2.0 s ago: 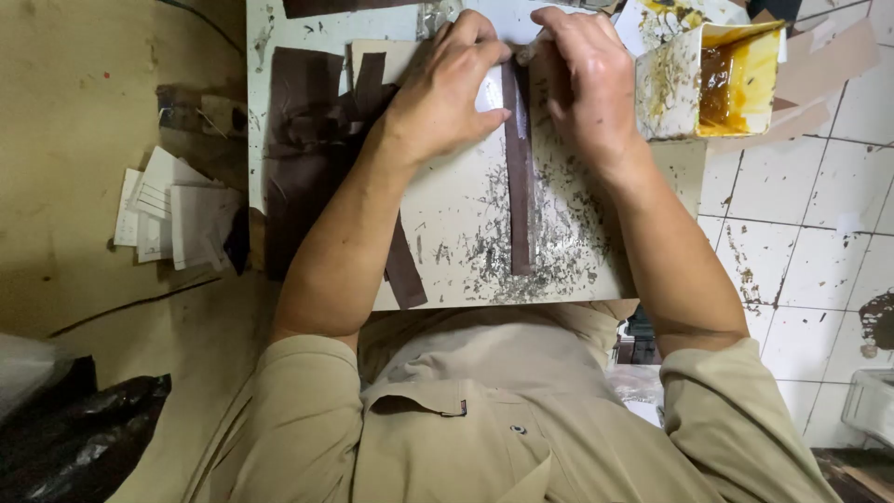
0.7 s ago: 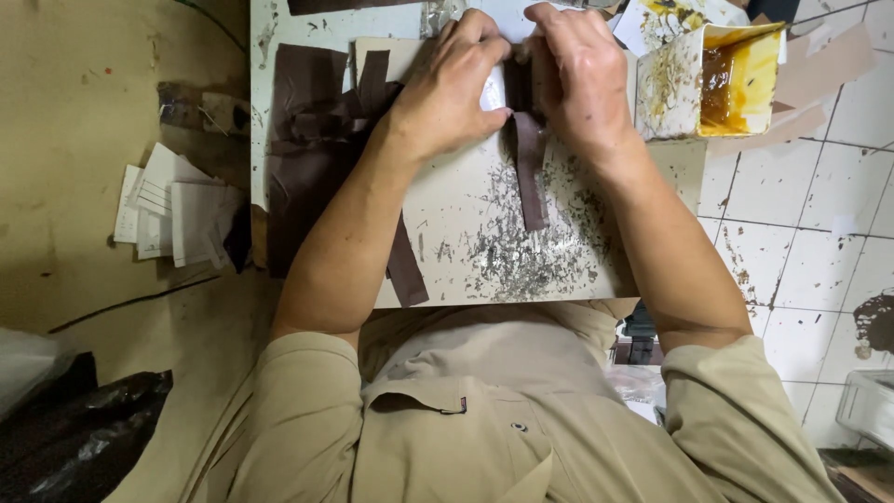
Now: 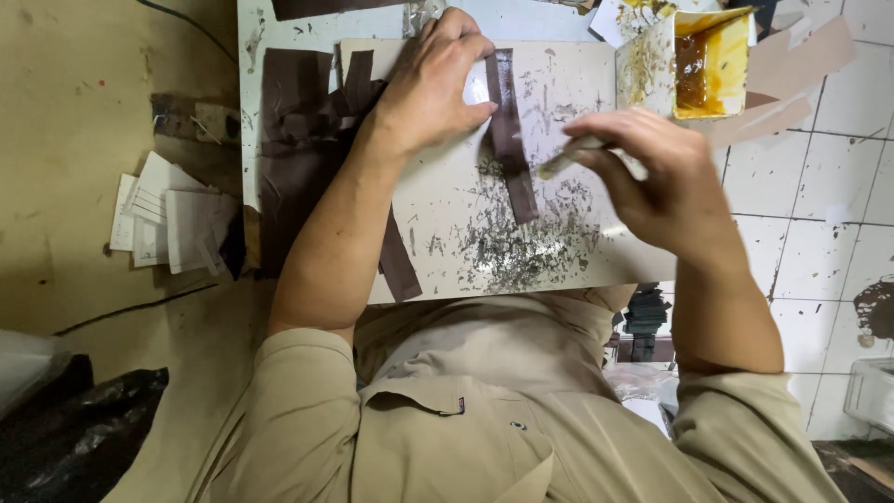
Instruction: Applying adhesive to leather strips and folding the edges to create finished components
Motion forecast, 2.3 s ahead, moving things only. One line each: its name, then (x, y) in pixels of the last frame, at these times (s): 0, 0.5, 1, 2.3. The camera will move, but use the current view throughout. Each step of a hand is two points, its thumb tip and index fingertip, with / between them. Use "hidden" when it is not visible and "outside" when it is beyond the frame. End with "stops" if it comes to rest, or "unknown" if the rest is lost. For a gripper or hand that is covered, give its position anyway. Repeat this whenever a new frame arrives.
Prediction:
narrow brown leather strip: (510, 137) (512, 141) (506, 122) (510, 110)
white glue applicator stick: (567, 155) (605, 139) (530, 40) (705, 54)
left hand: (495, 111)/(488, 50) (497, 81)/(484, 69) (483, 42)/outside (488, 34)/outside
right hand: (574, 159)/(568, 132) (616, 133)/(614, 113) (541, 34)/(533, 14) (721, 52)/(696, 48)

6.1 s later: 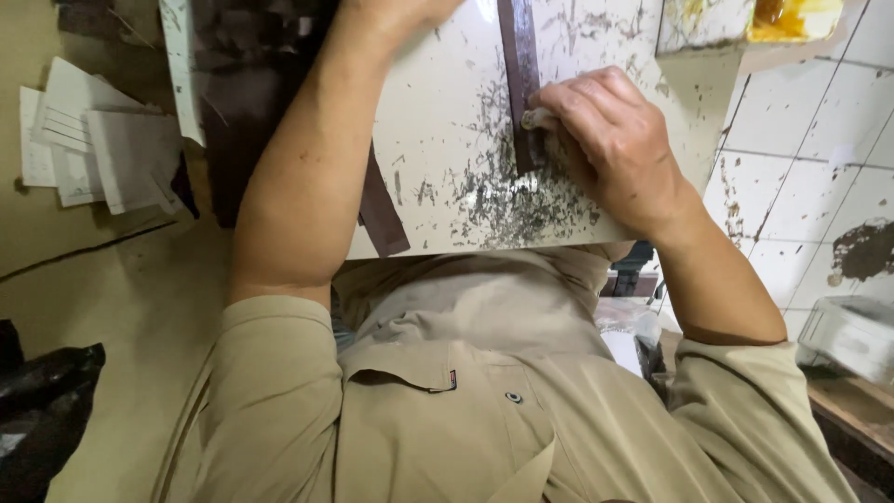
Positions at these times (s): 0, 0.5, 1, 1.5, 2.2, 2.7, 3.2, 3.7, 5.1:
narrow brown leather strip: hidden hidden (514, 38) (511, 122) (518, 123) (551, 124) (572, 126) (507, 145) (507, 145)
white glue applicator stick: (541, 119) (545, 173) (668, 74) outside outside stops
wide brown rectangular panel: (237, 91) (237, 91) (237, 91) (237, 91) (237, 91) (237, 91) (237, 91) (237, 91) (228, 194)
right hand: (539, 116)/(539, 97) (565, 174)/(546, 157) (680, 104)/(687, 90) (609, 32)/outside (698, 120)/(698, 108) (706, 120)/(699, 101) (701, 118)/(700, 103) (696, 130)/(700, 137) (269, 113)/(222, 109)

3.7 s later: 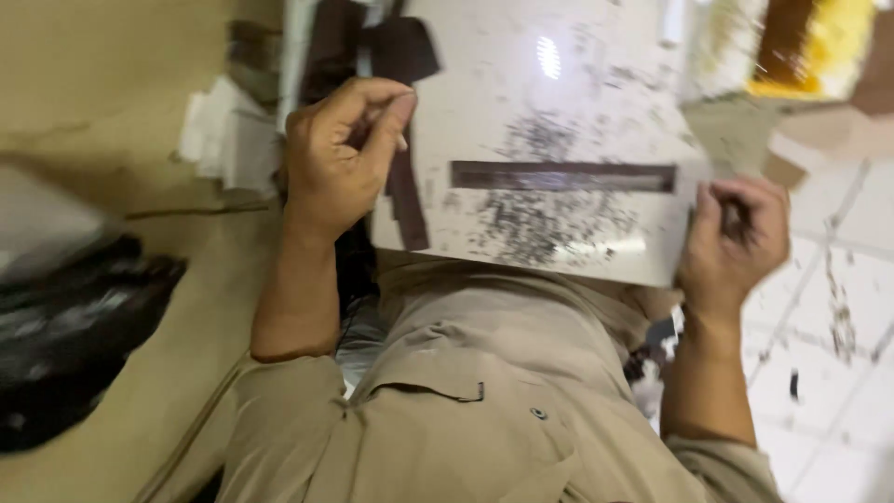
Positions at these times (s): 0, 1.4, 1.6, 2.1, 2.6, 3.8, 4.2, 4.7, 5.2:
wide brown rectangular panel: (332, 56) (283, 169) (283, 108) (525, 171) (592, 298) (585, 179) (585, 177) (584, 179) (571, 173)
left hand: (411, 105)/(409, 101) (277, 135)/(277, 125) (335, 139)/(334, 129) (355, 110)/(345, 75) (529, 316)/(539, 285) (463, 196)/(454, 209) (462, 198)/(453, 210) (464, 196)/(454, 209) (476, 190)/(443, 207)
right hand: (712, 185)/(715, 191) (335, 120)/(303, 112) (352, 93)/(327, 93) (556, 182)/(587, 208) (643, 288)/(653, 281) (672, 186)/(680, 213) (672, 185)/(680, 210) (671, 186)/(679, 214) (669, 181)/(676, 176)

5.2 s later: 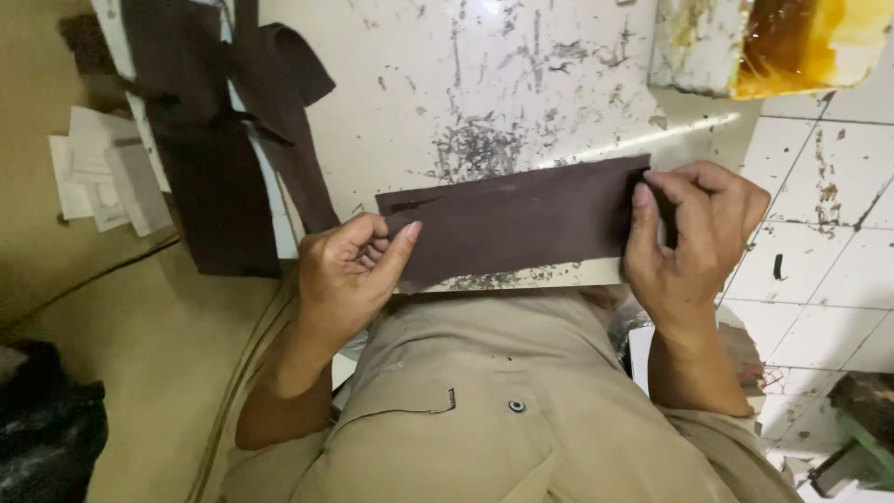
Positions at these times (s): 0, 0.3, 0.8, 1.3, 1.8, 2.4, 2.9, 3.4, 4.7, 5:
wide brown rectangular panel: (517, 228) (519, 225) (531, 221) (534, 218) (547, 211) (521, 213) (498, 208) (457, 203) (475, 178) (475, 178)
left hand: (415, 231)/(380, 260) (406, 235)/(391, 249) (396, 233)/(384, 253) (390, 230)/(375, 250) (430, 266)/(415, 222) (442, 255)/(422, 212) (463, 247)/(442, 214) (623, 235)/(651, 190) (524, 300)/(536, 280) (502, 317)/(525, 299)
right hand: (642, 186)/(650, 176) (525, 251)/(525, 209) (504, 252)/(510, 204) (503, 248)/(510, 204) (437, 279)/(440, 204) (544, 262)/(576, 184) (596, 235)/(656, 167) (643, 228)/(661, 170) (606, 391)/(558, 334) (612, 376)/(541, 340)

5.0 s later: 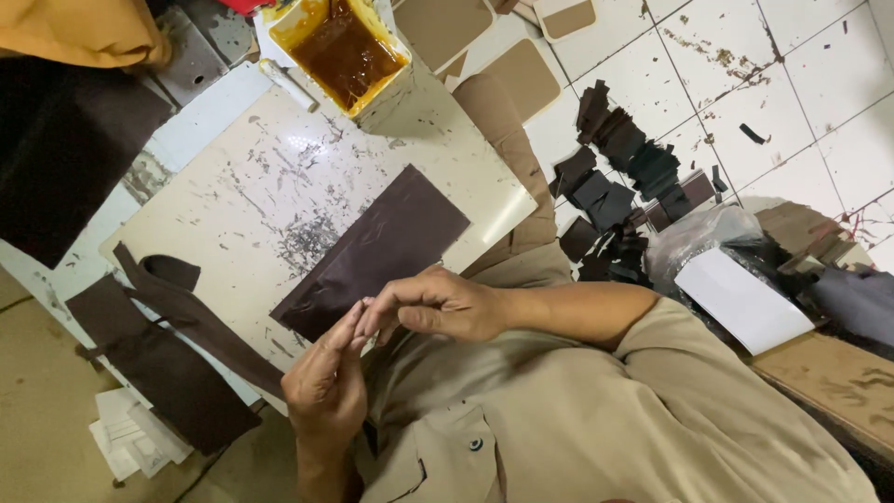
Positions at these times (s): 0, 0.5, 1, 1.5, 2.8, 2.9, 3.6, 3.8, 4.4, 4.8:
narrow brown leather strip: (344, 243) (344, 243) (344, 243) (344, 243) (344, 237) (345, 237) (338, 232) (336, 230) (330, 226) (326, 225)
wide brown rectangular panel: (374, 257) (374, 257) (367, 266) (377, 260) (367, 262) (367, 262) (264, 428) (296, 303) (347, 233) (356, 235)
left hand: (361, 336)/(360, 313) (391, 302)/(392, 267) (420, 267)/(400, 231) (357, 338)/(314, 310) (315, 308)/(282, 287) (315, 308)/(282, 288) outside/(220, 462) (233, 288)/(215, 278) (236, 179)/(224, 164) (246, 176)/(216, 164)
right hand: (400, 320)/(365, 331) (416, 258)/(400, 218) (404, 260)/(388, 201) (419, 236)/(416, 176) (421, 203)/(417, 203) (421, 201)/(416, 201) (479, 165)/(485, 152) (624, 4)/outside (407, 162)/(411, 160) (304, 228)/(276, 195)

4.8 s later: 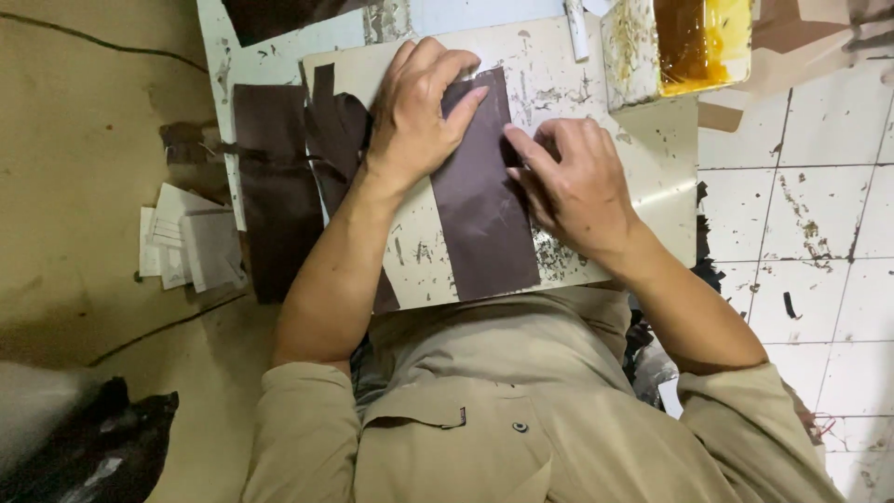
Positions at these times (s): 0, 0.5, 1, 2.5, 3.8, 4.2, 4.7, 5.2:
white glue applicator stick: (577, 29) (577, 29) (577, 29) (577, 29) (577, 29) (577, 29) (577, 29) outside
left hand: (485, 89)/(472, 63) (481, 80)/(480, 66) (472, 81)/(474, 69) (485, 75)/(486, 58) (487, 73)/(486, 58) (477, 72)/(480, 54) stops
right hand: (509, 168)/(511, 125) (535, 142)/(539, 146) (555, 148)/(550, 138) (551, 153)/(535, 133) (541, 155)/(536, 131) (568, 142)/(558, 122) (529, 93)/(548, 68) (542, 33)/(567, 21)

